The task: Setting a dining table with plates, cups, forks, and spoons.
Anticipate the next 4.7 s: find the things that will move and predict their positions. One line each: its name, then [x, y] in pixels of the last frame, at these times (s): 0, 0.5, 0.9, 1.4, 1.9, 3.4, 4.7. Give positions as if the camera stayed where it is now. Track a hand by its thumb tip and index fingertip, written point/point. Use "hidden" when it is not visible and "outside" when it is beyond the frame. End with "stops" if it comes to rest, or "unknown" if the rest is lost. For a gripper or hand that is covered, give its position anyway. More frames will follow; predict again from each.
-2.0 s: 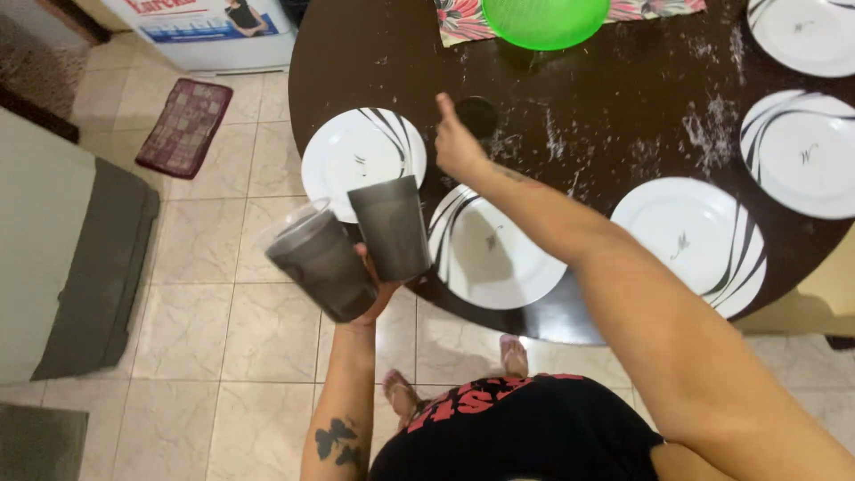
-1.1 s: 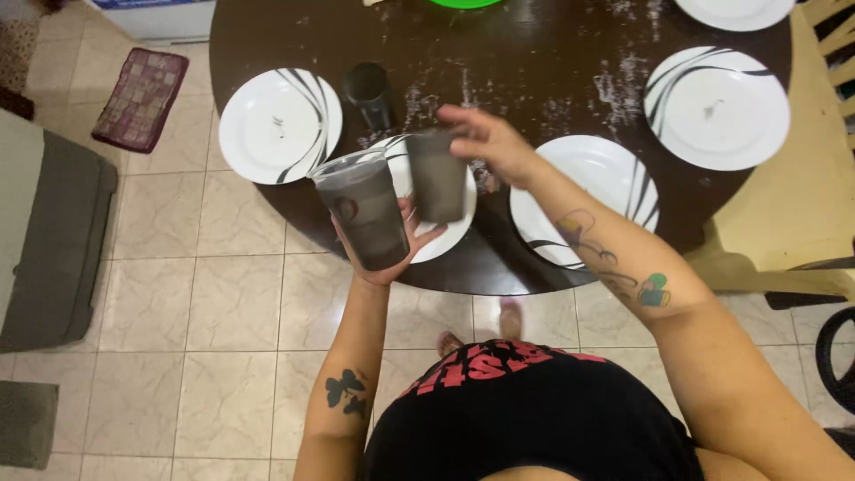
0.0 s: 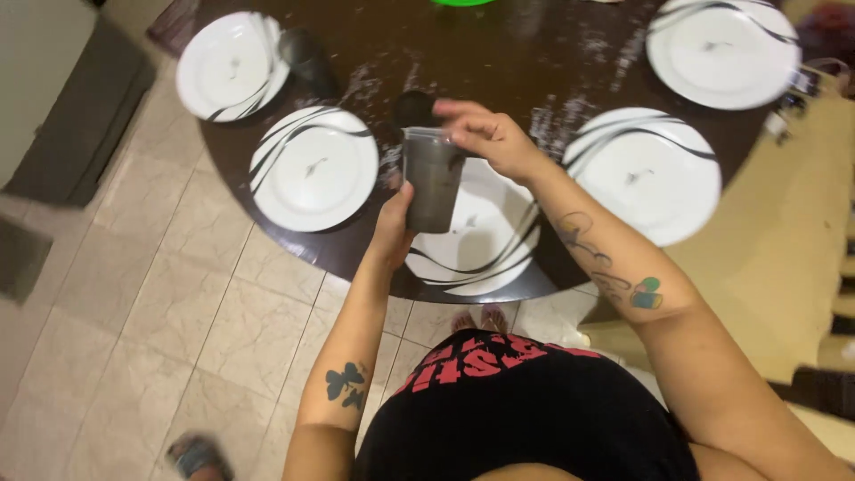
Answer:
dark plastic cup with logo: [432, 183] [503, 156] [532, 132] [538, 143] [594, 119] hidden hidden
small clear plastic cup: [432, 138] [595, 98] [643, 75] [644, 64] [710, 37] hidden hidden
left hand: [402, 184]/[426, 180] [503, 166]/[496, 157] [551, 157]/[513, 133] [552, 169]/[505, 142] [491, 161]/[483, 127] outside/[12, 41] outside
right hand: [458, 134]/[445, 130] [623, 83]/[615, 90] [639, 83]/[641, 81] [631, 97]/[629, 78] [683, 65]/[633, 59] outside outside

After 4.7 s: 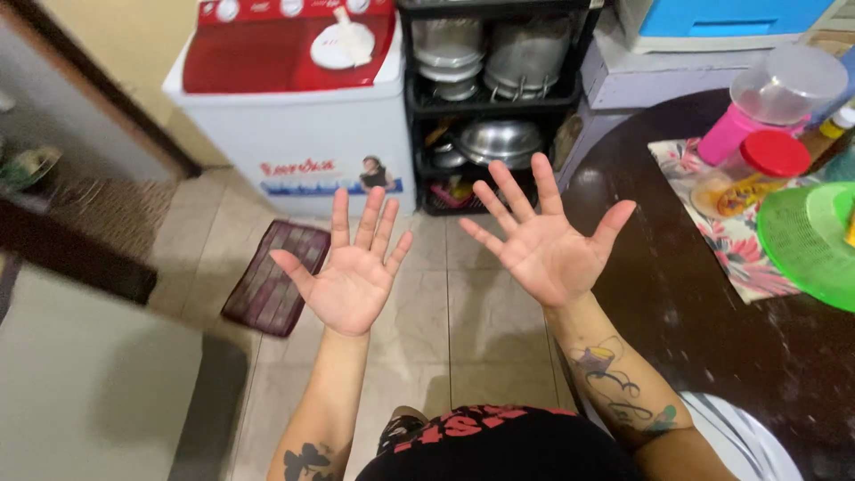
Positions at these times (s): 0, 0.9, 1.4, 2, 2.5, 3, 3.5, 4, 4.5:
left hand: [270, 252]/[345, 189] outside outside outside outside outside outside outside outside
right hand: [635, 202]/[539, 155] outside outside outside outside outside outside outside outside

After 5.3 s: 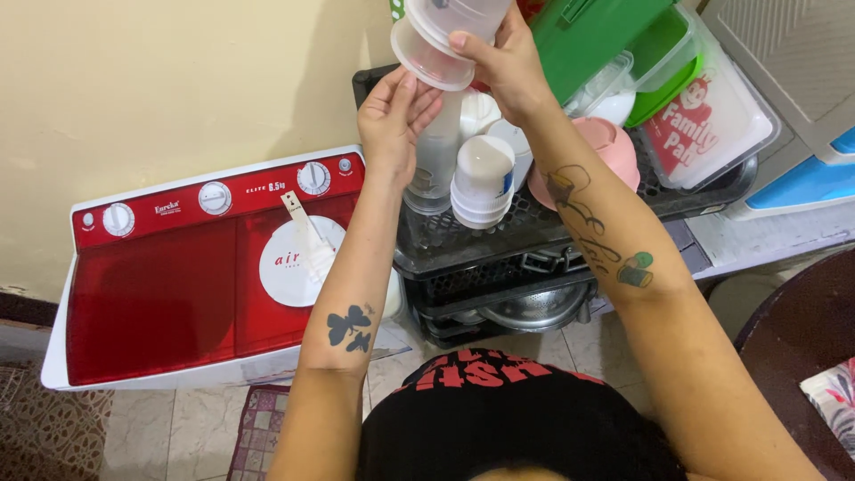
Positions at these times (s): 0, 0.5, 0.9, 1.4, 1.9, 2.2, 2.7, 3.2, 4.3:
tall clear plastic cup: [436, 53] [432, 65] [414, 72] [404, 42] [405, 71] [376, 73] [399, 119] [527, 335] outside
stack of frosted plastic cups: [458, 19] [468, 11] [468, 9] [427, 10] [414, 24] hidden hidden hidden hidden
left hand: [406, 77]/[416, 64] [417, 122]/[409, 113] [397, 143]/[398, 138] [389, 69]/[403, 70] [384, 111]/[395, 114] [358, 135]/[373, 141] [392, 166]/[403, 173] [532, 301]/[544, 311] outside
right hand: [456, 38]/outside [487, 5]/outside outside [437, 16]/outside [418, 26]/outside outside [567, 99]/[548, 47] outside/[762, 339] outside

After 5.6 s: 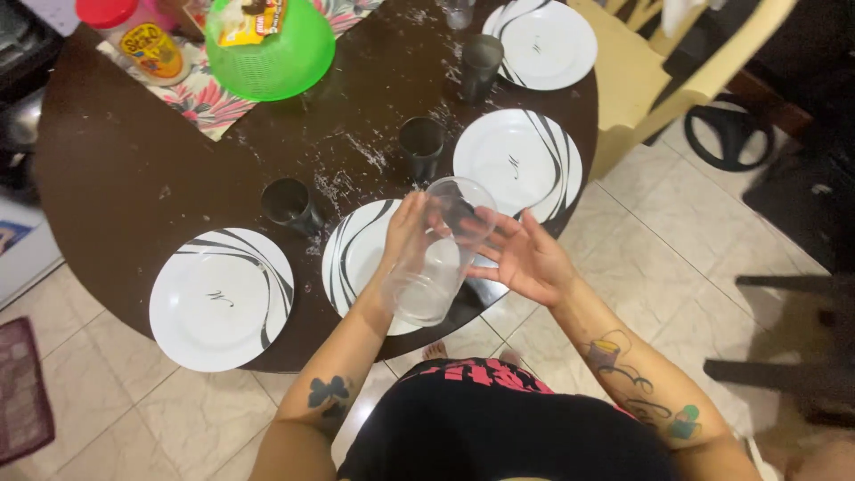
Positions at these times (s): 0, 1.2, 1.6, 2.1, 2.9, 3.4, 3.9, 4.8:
tall clear plastic cup: [438, 251] [138, 188] [151, 177] [169, 159] stops
left hand: [420, 195]/[432, 201] [179, 193]/[106, 197] [193, 183]/[124, 180] [274, 207]/[232, 189] [258, 217]/[254, 175] outside outside outside
right hand: [530, 205]/[475, 208] [319, 235]/[303, 210] [323, 243]/[312, 220] [358, 208]/[356, 180] [372, 153]/[333, 138] [193, 174]/[89, 193] [21, 143]/outside outside

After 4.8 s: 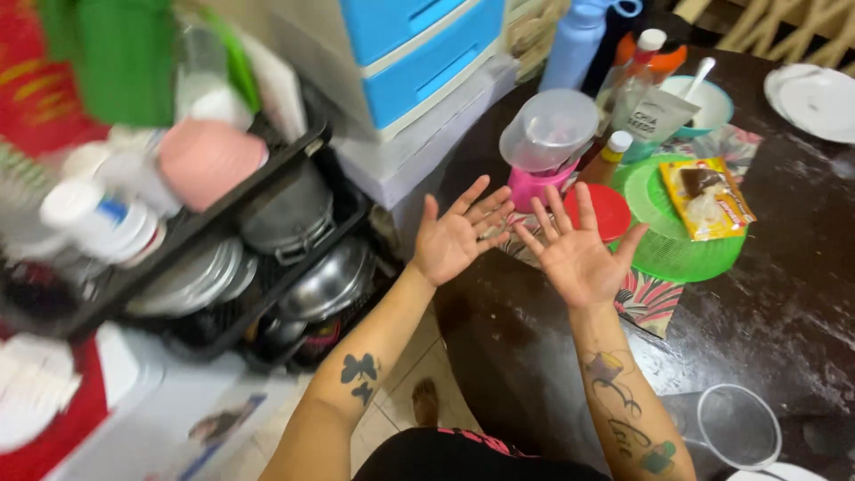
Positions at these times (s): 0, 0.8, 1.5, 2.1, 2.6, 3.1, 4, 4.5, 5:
round translucent plastic container: [549, 131] [502, 102] [478, 253] stops
bunch of metal forks: hidden hidden hidden hidden [528, 116] [526, 97] [527, 83] [507, 99] [503, 103]
left hand: [423, 193]/[487, 177] [496, 141]/[455, 98] [503, 159]/[502, 148] [525, 103]/[522, 84] [524, 108]/[523, 111] [534, 104]/[539, 95] [530, 99]/[526, 100] [511, 119]/[520, 124] [508, 119]/[521, 121]
right hand: [653, 224]/[581, 182] [650, 177]/[597, 145] [548, 121]/[551, 112] [536, 127]/[541, 124] [550, 93]/[552, 98] [544, 71]/[543, 77] [555, 50]/[545, 50] [575, 118]/[576, 116] [559, 113]/[558, 109]

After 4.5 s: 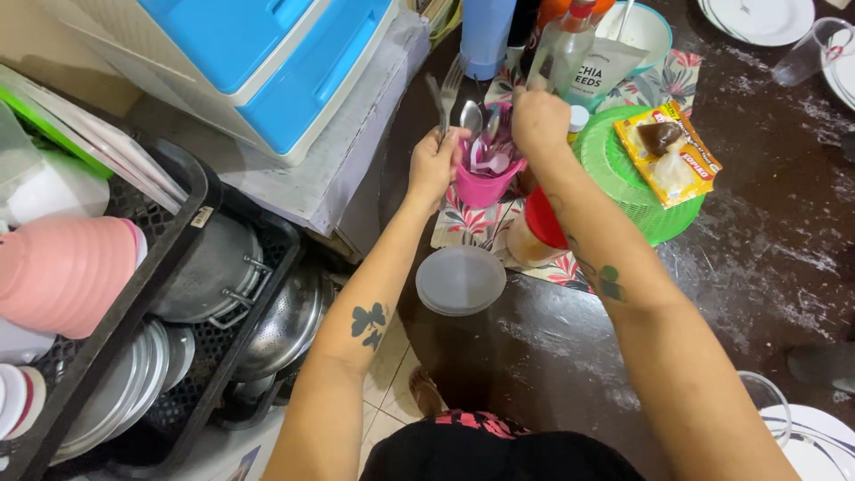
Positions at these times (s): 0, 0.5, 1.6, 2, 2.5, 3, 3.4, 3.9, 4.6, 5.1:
bunch of metal forks: [444, 110] [440, 113] [429, 176] [418, 283] outside outside outside outside outside outside
metal fork: hidden hidden hidden [425, 246] [515, 480] outside outside outside outside outside
left hand: [455, 133]/[465, 136] [451, 133]/[465, 129] [436, 184]/[452, 195] [431, 278]/[451, 283] outside outside outside outside outside outside
right hand: [523, 109]/[523, 105] [505, 110]/[502, 104] [453, 162]/[450, 167] [432, 274]/[431, 292] outside outside outside outside outside outside

